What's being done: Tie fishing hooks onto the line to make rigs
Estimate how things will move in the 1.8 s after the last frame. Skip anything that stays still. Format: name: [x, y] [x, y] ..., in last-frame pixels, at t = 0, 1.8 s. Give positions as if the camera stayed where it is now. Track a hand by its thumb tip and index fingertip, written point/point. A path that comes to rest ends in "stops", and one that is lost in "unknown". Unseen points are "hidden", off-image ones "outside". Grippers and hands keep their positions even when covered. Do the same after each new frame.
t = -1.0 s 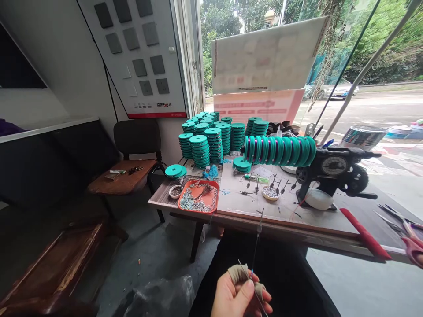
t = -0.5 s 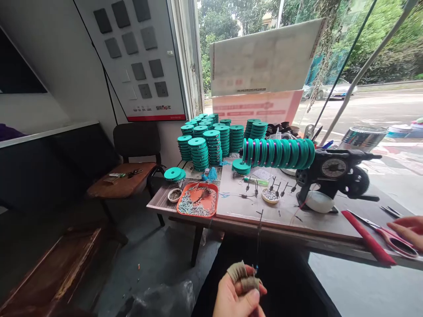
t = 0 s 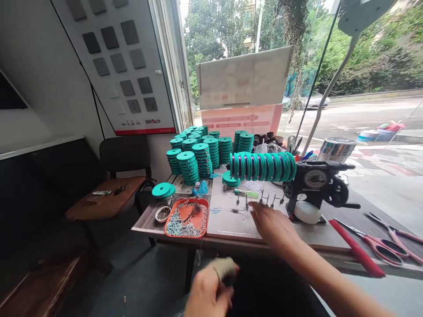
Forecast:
right hand: [256, 213]/[247, 208] [284, 309]/outside

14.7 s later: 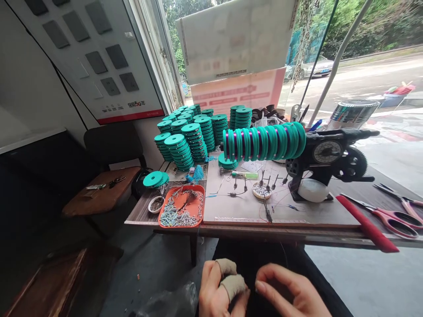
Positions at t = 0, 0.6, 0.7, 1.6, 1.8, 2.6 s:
left hand: [241, 283]/[245, 289] [235, 269]/[236, 274] [235, 272]/[235, 276] [233, 283]/[234, 289] stops

